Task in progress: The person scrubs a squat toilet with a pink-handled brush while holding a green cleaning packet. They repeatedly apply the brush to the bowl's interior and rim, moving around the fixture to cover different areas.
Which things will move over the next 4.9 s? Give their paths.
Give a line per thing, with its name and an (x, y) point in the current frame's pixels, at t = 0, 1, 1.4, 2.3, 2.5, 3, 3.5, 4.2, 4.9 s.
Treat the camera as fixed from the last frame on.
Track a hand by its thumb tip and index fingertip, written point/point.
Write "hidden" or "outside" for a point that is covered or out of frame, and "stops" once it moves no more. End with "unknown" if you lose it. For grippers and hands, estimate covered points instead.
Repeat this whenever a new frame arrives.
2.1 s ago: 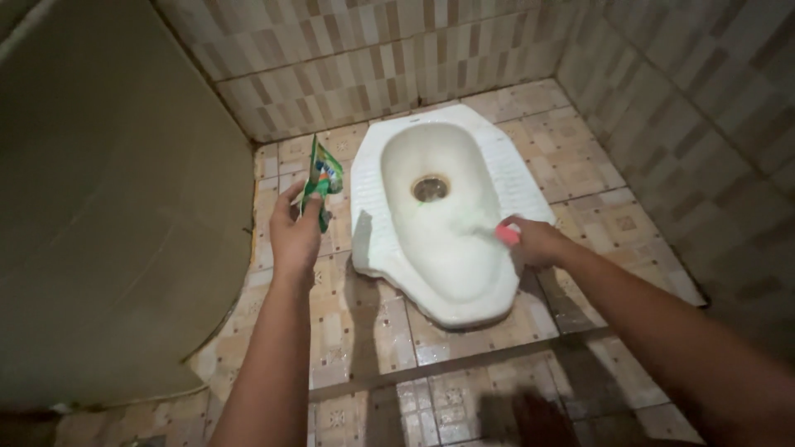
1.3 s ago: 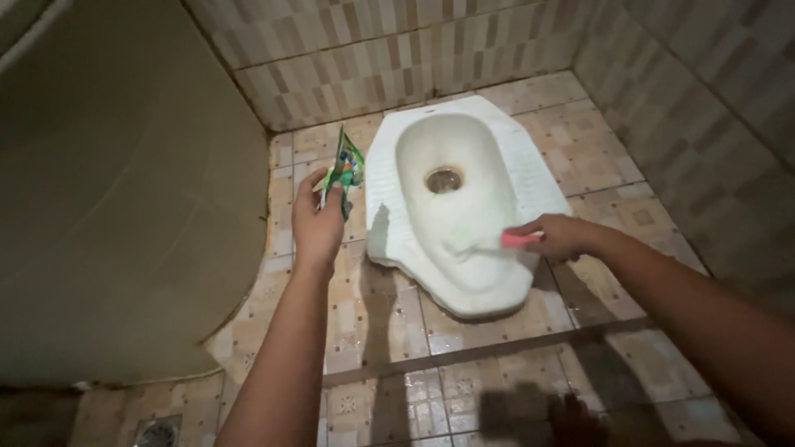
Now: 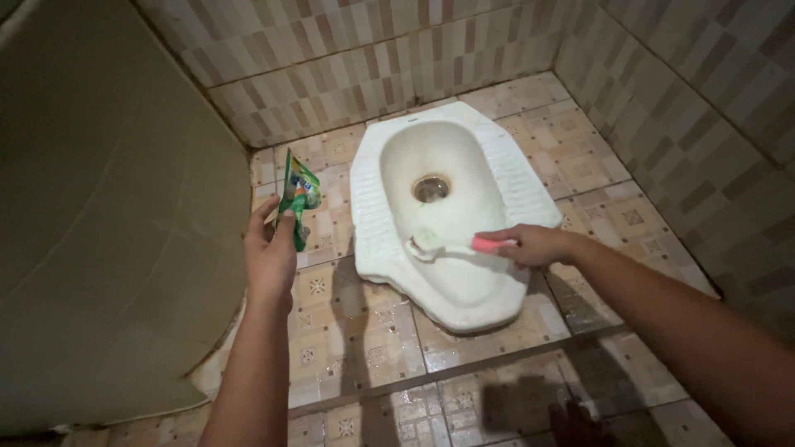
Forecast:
green detergent packet: (298, 194) (291, 204) (288, 202) (250, 212) (252, 210) (264, 208) (276, 205) (267, 207) (224, 221)
pink-handled scrub brush: (465, 247) (490, 232) (492, 228) (468, 238) (467, 236) (414, 247) (445, 233) (469, 229) (493, 221)
left hand: (291, 214)/(282, 200) (287, 221)/(277, 207) (283, 219)/(273, 207) (259, 228)/(248, 227) (261, 226)/(254, 230) (275, 226)/(263, 227) (287, 225)/(270, 222) (279, 229)/(262, 224) (239, 235)/(221, 234)
right hand: (505, 250)/(490, 235) (487, 242)/(486, 230) (494, 246)/(488, 226) (479, 242)/(478, 231) (474, 236)/(472, 223) (442, 248)/(428, 229) (461, 240)/(450, 228) (489, 237)/(484, 225) (493, 232)/(495, 224)

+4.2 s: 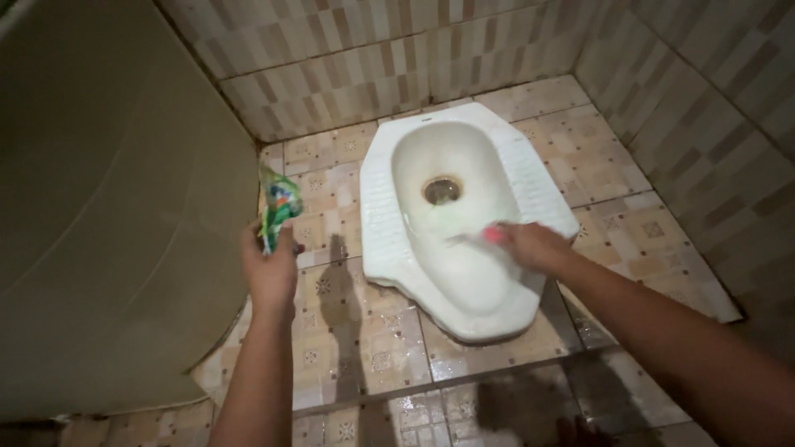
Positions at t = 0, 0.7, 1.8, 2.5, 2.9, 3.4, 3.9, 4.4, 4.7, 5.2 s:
green detergent packet: (278, 204) (234, 216) (257, 261) (241, 267) (246, 262) (228, 261) (228, 261) (231, 261) (234, 259) (224, 275)
pink-handled scrub brush: (482, 232) (506, 224) (368, 269) (346, 242) (341, 277) (375, 230) (351, 284) (323, 259) (333, 230) (321, 212)
left hand: (289, 227)/(272, 221) (249, 231)/(230, 229) (256, 272)/(258, 285) (250, 270)/(246, 298) (253, 269)/(249, 296) (235, 266)/(234, 295) (234, 266)/(235, 294) (239, 272)/(239, 277) (244, 270)/(245, 274) (237, 276)/(230, 277)
right hand: (502, 241)/(497, 228) (506, 236)/(507, 228) (385, 295)/(405, 297) (362, 254)/(363, 246) (363, 260)/(358, 252) (383, 250)/(383, 242) (375, 277)/(378, 263) (349, 273)/(345, 273) (362, 248)/(353, 241) (331, 237)/(342, 233)

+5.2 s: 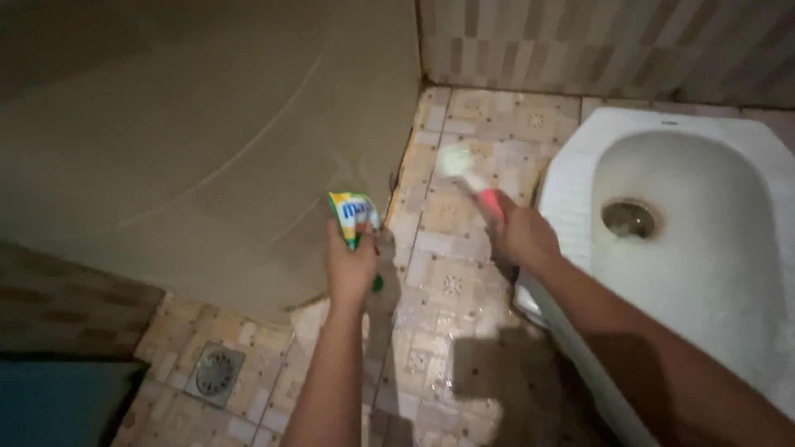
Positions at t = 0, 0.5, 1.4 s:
green detergent packet: (355, 221) (366, 219) (374, 209)
pink-handled scrub brush: (479, 189) (472, 200) (434, 230)
left hand: (369, 228)/(359, 225) (378, 230)/(367, 220) (388, 225)/(374, 211)
right hand: (483, 225)/(491, 220) (481, 239)/(478, 222) (469, 242)/(465, 217)

